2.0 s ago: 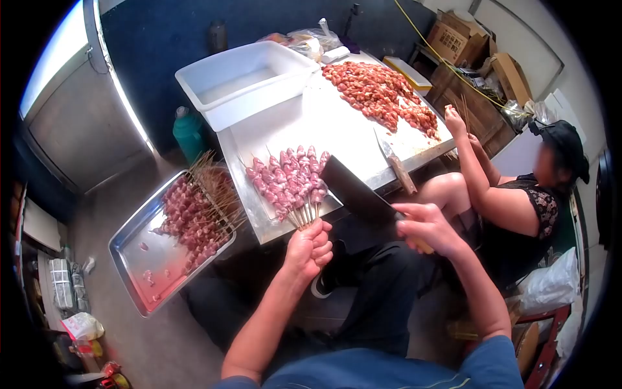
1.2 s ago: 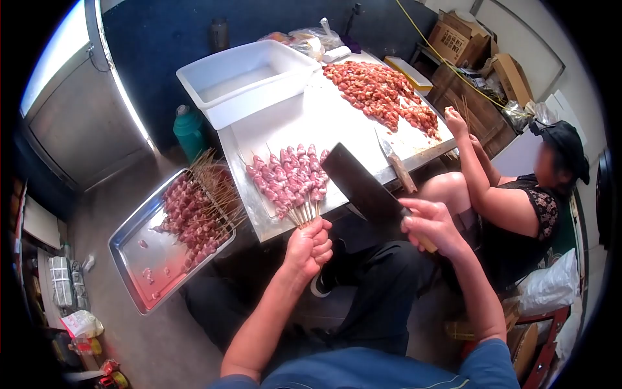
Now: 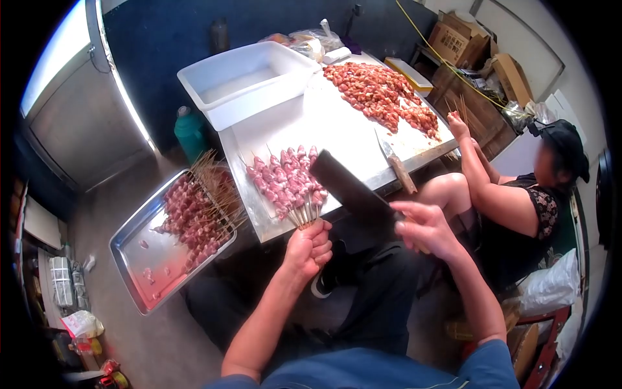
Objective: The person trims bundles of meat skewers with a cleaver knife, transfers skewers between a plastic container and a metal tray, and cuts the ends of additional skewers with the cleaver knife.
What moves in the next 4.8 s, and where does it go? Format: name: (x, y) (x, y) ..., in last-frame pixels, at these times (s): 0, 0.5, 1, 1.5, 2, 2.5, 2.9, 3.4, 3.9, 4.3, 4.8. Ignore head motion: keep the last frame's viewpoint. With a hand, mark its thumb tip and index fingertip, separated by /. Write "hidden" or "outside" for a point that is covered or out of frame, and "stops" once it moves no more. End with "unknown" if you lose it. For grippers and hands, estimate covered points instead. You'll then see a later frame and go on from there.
cleaver with wooden handle: (360, 194) (367, 179) (357, 168) (385, 183) (399, 187) (357, 204) (359, 200) (369, 148) (374, 169) (374, 195) (356, 182)
large bundle of meat skewers: hidden (290, 183) (293, 183) (294, 175) (280, 172) (295, 182) (299, 188) (303, 188) (299, 182) stops
right hand: (400, 225)/(390, 208) (402, 195)/(393, 182) (388, 189)/(380, 176) (413, 226)/(408, 204) (414, 227)/(409, 207) (379, 231)/(371, 214) (384, 226)/(375, 210) (393, 180)/(386, 165) (401, 201)/(395, 184) (402, 222)/(394, 207) (386, 201)/(376, 190)

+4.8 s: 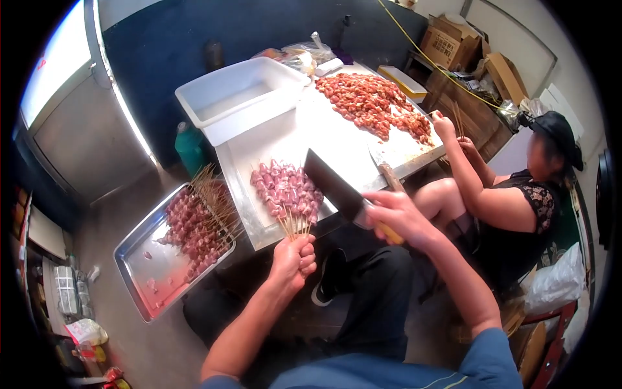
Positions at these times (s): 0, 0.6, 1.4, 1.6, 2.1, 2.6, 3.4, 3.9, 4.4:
cleaver with wooden handle: (342, 191) (324, 180) (358, 199) (325, 157) (341, 183) (350, 190) (324, 164) (349, 194) (351, 213)
right hand: (371, 208)/(363, 198) (357, 197)/(349, 188) (394, 211)/(384, 203) (359, 178)/(352, 169) (378, 195)/(368, 186) (384, 197)/(374, 189) (365, 179)/(355, 168) (386, 204)/(376, 196) (388, 229)/(376, 219)

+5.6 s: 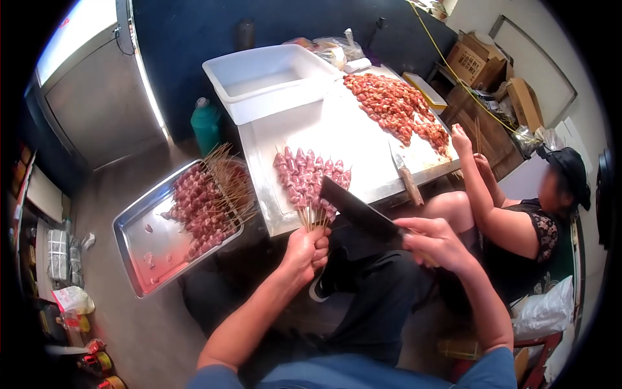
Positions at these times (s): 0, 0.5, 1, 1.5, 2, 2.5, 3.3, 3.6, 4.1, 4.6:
cleaver with wooden handle: (367, 214) (331, 191) (309, 170) (332, 183) (358, 204) (366, 212) (332, 163) (328, 178) (316, 159) (320, 137)
right hand: (406, 236)/(393, 224) (374, 216)/(363, 203) (357, 200)/(345, 187) (385, 215)/(370, 200) (405, 224)/(390, 211) (413, 223)/(398, 212) (382, 179)/(369, 169) (369, 191)/(357, 182) (352, 170)/(344, 164) (358, 161)/(350, 152)

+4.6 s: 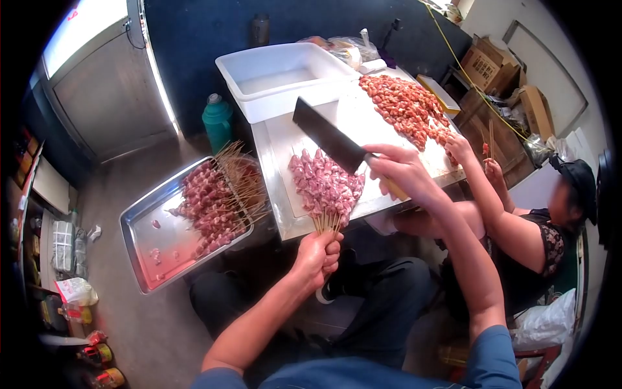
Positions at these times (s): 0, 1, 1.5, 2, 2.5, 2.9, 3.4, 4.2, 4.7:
cleaver with wooden handle: (337, 141) (360, 172) (371, 173) (342, 182) (329, 177) (382, 194) (394, 199) (378, 197) (374, 195)
large bundle of meat skewers: (327, 187) (325, 188) (326, 189) (328, 189) (329, 190) (326, 189) (283, 69) (298, 81) (301, 82)
right hand: (376, 168)/(367, 157) (402, 183)/(391, 176) (409, 186)/(398, 178) (381, 196)/(370, 187) (373, 198)/(364, 188) (427, 226)/(415, 212) (416, 240)/(408, 221) (399, 240)/(395, 214) (390, 239)/(385, 215)

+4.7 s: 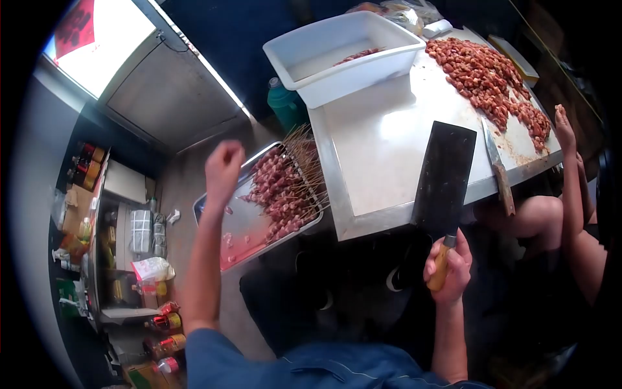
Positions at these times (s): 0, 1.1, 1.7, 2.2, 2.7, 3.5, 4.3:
cleaver with wooden handle: (444, 192) (427, 165) stops
single meat skewer: hidden hidden hidden (275, 205) (249, 216) (227, 195) (206, 199)
left hand: (240, 151)/(241, 148) (303, 197)/(308, 193) (182, 214)/(177, 209) (180, 217)/(175, 212) (268, 208)/(274, 205) (260, 206)/(262, 202) (234, 203)/(232, 201)
right hand: (452, 253)/(451, 222) (433, 208)/(434, 192) (280, 201)/(284, 196) (293, 196)/(296, 195) (275, 219)/(279, 225) (281, 192)/(284, 185) (297, 165)/(294, 161)

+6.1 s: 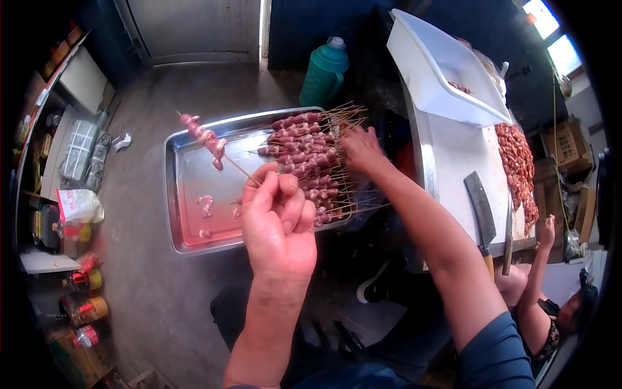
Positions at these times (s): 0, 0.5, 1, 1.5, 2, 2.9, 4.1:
single meat skewer: (212, 144) (207, 144) (198, 147) (185, 151) (163, 158) (326, 145) (474, 228)
small bundle of meat skewers: (301, 149) (297, 147) (295, 150) (296, 160) (319, 165) (558, 336) (567, 318)
left hand: (267, 175)/(272, 163) (264, 173)/(267, 165) (254, 173)/(259, 161) (240, 172)/(245, 160) (223, 171)/(223, 162) (388, 183)/(383, 191) (469, 271)/(464, 273)
right hand: (352, 158)/(347, 147) (347, 157)/(346, 156) (348, 155)/(345, 155) (327, 172)/(332, 168) (343, 163)/(348, 167) (414, 229)/(411, 238) (473, 268)/(459, 273)

